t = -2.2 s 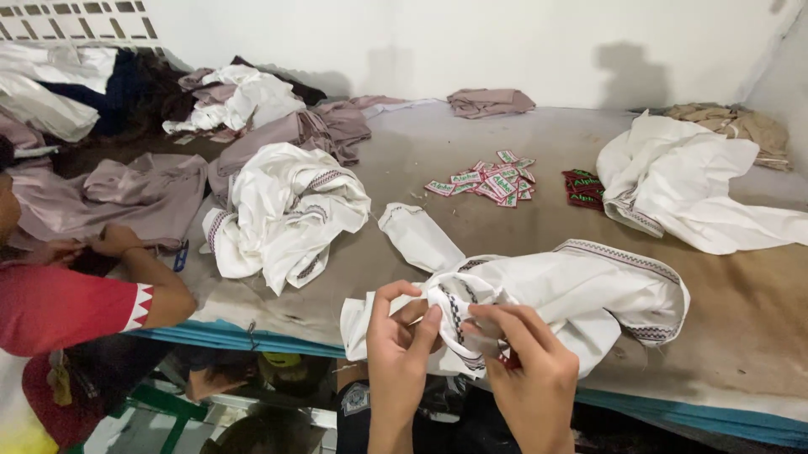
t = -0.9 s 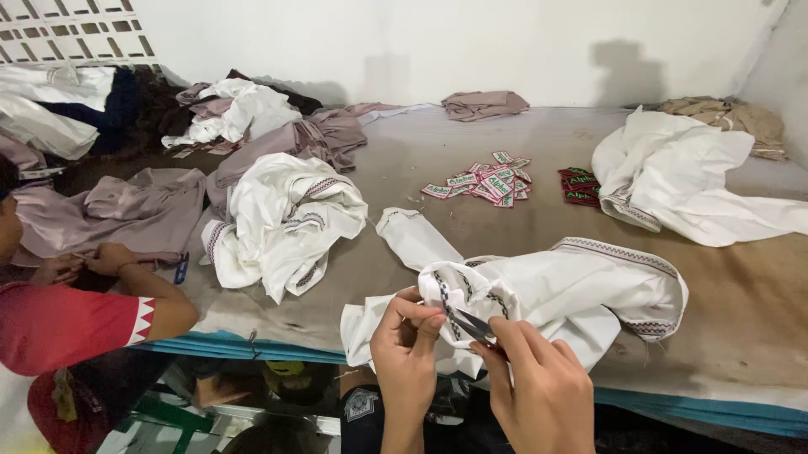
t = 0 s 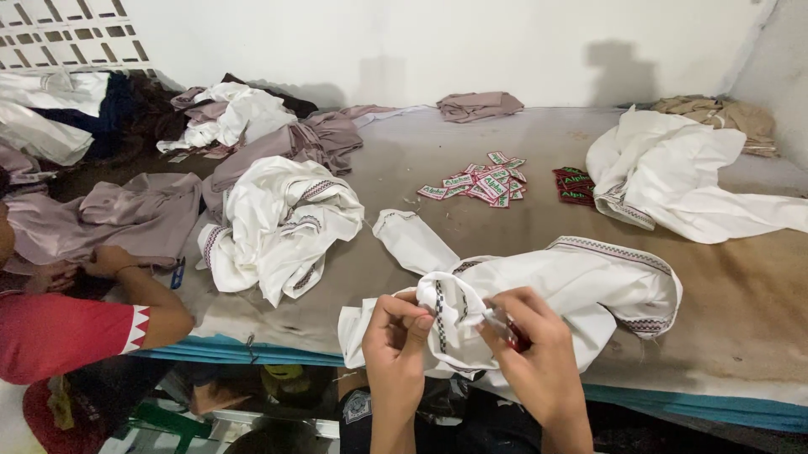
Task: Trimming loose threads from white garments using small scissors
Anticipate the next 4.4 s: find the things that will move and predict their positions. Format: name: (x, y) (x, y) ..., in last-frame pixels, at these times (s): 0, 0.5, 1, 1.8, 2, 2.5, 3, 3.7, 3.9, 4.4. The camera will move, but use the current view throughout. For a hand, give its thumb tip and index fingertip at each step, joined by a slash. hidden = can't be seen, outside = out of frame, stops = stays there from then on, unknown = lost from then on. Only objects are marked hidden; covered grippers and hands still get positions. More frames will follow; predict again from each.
small red-handled thread snips: (505, 329) (513, 332) (525, 335) (511, 313) (512, 307) (515, 310) (460, 318) (498, 310) (508, 320) (507, 331)
left hand: (427, 312)/(422, 318) (363, 308)/(361, 278) (447, 339)/(447, 323) (447, 336)/(460, 342) (448, 340)/(455, 349) (410, 294)/(417, 308) (415, 301)/(422, 315) (409, 305)/(414, 316) (398, 305)/(403, 312) (432, 329)/(437, 299)
right hand: (482, 325)/(480, 313) (481, 320)/(477, 317) (491, 351)/(473, 342) (492, 336)/(473, 320) (494, 320)/(476, 305) (490, 317)/(513, 293) (463, 331)/(471, 330) (464, 311)/(483, 295) (474, 312)/(485, 330) (467, 322)/(470, 329)

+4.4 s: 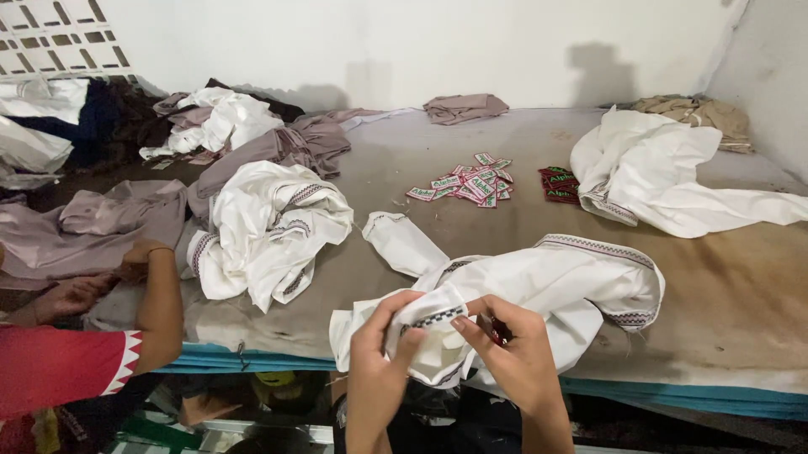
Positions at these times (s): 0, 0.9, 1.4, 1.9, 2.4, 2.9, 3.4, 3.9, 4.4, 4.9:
small red-handled thread snips: (496, 328) (513, 324) (525, 323) (492, 292) (517, 317) (540, 305) (549, 308) (567, 299) (570, 296) (548, 315)
left hand: (423, 327)/(426, 299) (363, 305)/(346, 265) (424, 333)/(418, 340) (405, 307)/(383, 334) (396, 301)/(389, 324) (411, 311)/(411, 307) (395, 306)/(411, 313) (455, 366)/(443, 348) (427, 333)/(421, 339) (480, 357)/(458, 313)
right hand: (457, 320)/(460, 327) (475, 314)/(478, 323) (489, 299)/(492, 303) (481, 280)/(462, 273) (486, 294)/(482, 300) (524, 282)/(521, 289) (532, 281)/(525, 289) (547, 277)/(535, 280) (550, 276)/(539, 280) (536, 283)/(523, 292)

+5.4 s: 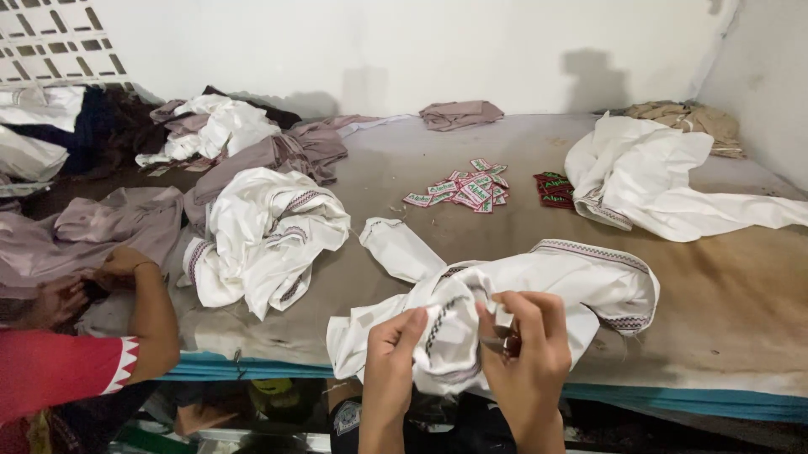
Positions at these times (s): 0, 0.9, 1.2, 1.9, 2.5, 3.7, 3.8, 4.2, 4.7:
white shirt with patterned trim: (505, 284) (504, 289) (503, 289) (504, 287) (497, 290) (474, 325) (471, 328) (463, 322) (469, 361)
small red-handled thread snips: (508, 338) (487, 357) (525, 367) (518, 318) (525, 327) (558, 265) (555, 266) (588, 287) (612, 355)
left hand: (423, 307)/(421, 348) (433, 317)/(438, 298) (423, 314)/(414, 284) (434, 336)/(418, 310) (424, 320)/(429, 305) unknown
right hand: (480, 305)/(499, 298) (462, 322)/(460, 319) (483, 332)/(480, 331) (482, 305)/(475, 306) (489, 301)/(494, 317) (544, 267)/(569, 235) (533, 270)/(555, 274) (553, 294)/(546, 272) (571, 367)/(556, 333)

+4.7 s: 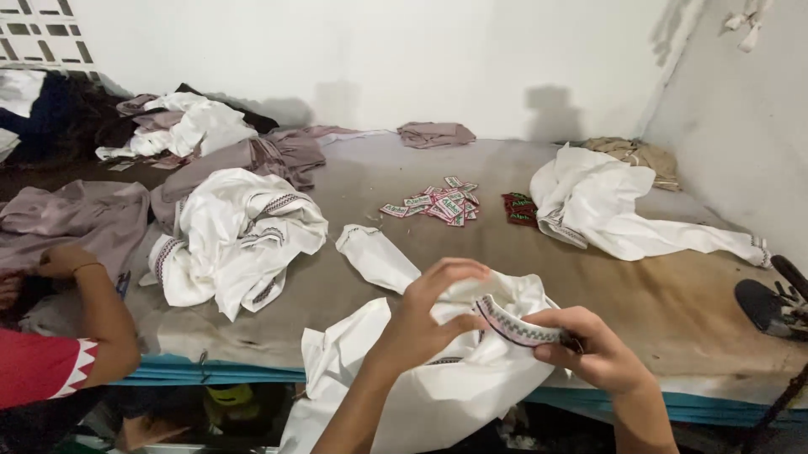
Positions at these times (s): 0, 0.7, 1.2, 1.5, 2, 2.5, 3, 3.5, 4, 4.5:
white shirt with patterned trim: (448, 351) (444, 361) (436, 340) (437, 337) (453, 338) (457, 335) (451, 336) (458, 334) (468, 330) (471, 332)
small red-handled thread snips: (572, 342) (580, 358) (602, 387) (625, 392) (563, 418) (565, 423) (564, 426) (564, 412) (526, 394) (509, 391)
left hand: (490, 318)/(486, 278) (368, 309)/(377, 317) (478, 361)/(482, 338) (481, 368)/(477, 359) (497, 390)/(495, 382) (481, 367)/(481, 376) (504, 401)/(502, 370) (500, 381)/(505, 381) (476, 360)/(490, 367) (477, 364)/(493, 372)
right hand: (538, 353)/(526, 324) (549, 357)/(523, 340) (569, 388)/(540, 371) (591, 381)/(584, 396) (525, 400)/(518, 394) (525, 406)/(523, 392) (527, 401)/(521, 391) (534, 401)/(510, 395) (517, 406)/(524, 391) (514, 407)/(518, 399)

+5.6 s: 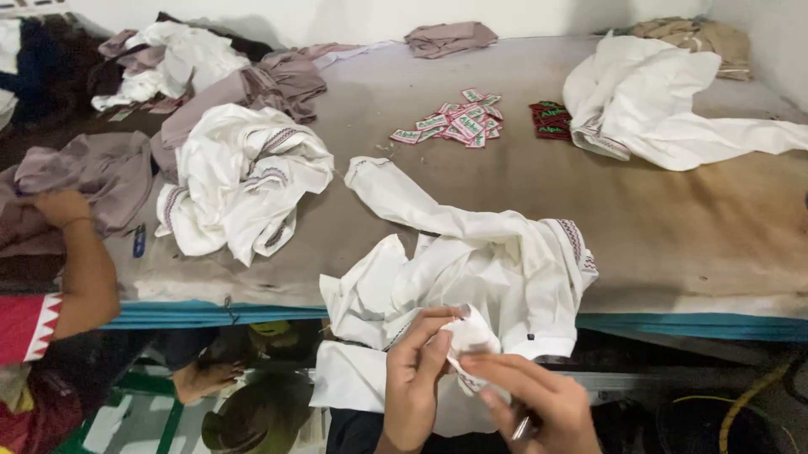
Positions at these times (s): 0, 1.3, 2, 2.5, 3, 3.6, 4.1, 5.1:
small red-handled thread snips: (523, 422) (554, 383) (556, 382) (593, 395) (526, 363) (536, 353) (511, 355) (515, 346)
left hand: (444, 333)/(468, 328) (476, 348)/(487, 342) (502, 361)/(502, 359) (495, 361)/(489, 354) (493, 357)/(498, 361) (495, 355)/(493, 368) (491, 352)/(476, 371) (480, 344)/(460, 371)
right hand: (484, 390)/(467, 371) (515, 349)/(516, 355) (504, 363)/(501, 354) (540, 352)/(547, 360) (521, 378)/(526, 375) (531, 365)/(531, 361) (507, 365)/(517, 366) (517, 359)/(516, 364)

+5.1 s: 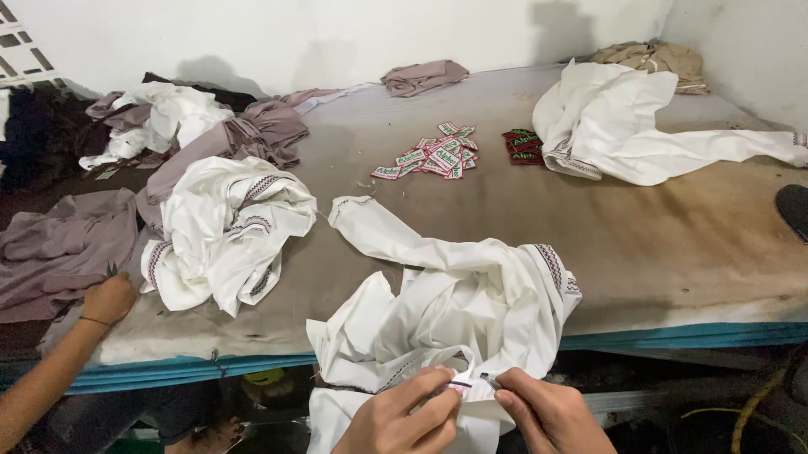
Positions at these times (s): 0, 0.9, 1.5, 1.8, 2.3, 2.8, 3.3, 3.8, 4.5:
white shirt with patterned trim: (444, 315) (447, 317) (453, 305) (458, 305) (458, 306) (452, 306) stops
small red-handled thread snips: (497, 385) (482, 384) (478, 383) (498, 375) (500, 383) (502, 378) (474, 395) stops
left hand: (454, 391)/(436, 422) (464, 406)/(449, 418) (463, 401)/(451, 411) (466, 396)/(448, 408) (432, 380)/(430, 379) (414, 393)/(439, 386) (441, 393)/(447, 394) stops
right hand: (500, 398)/(501, 404) (488, 399)/(502, 406) (493, 396)/(499, 403) (508, 387)/(508, 394) (459, 378)/(462, 378) (482, 398)/(496, 369) (477, 411)/(495, 408) (477, 403)/(490, 401) (474, 399)/(491, 401)

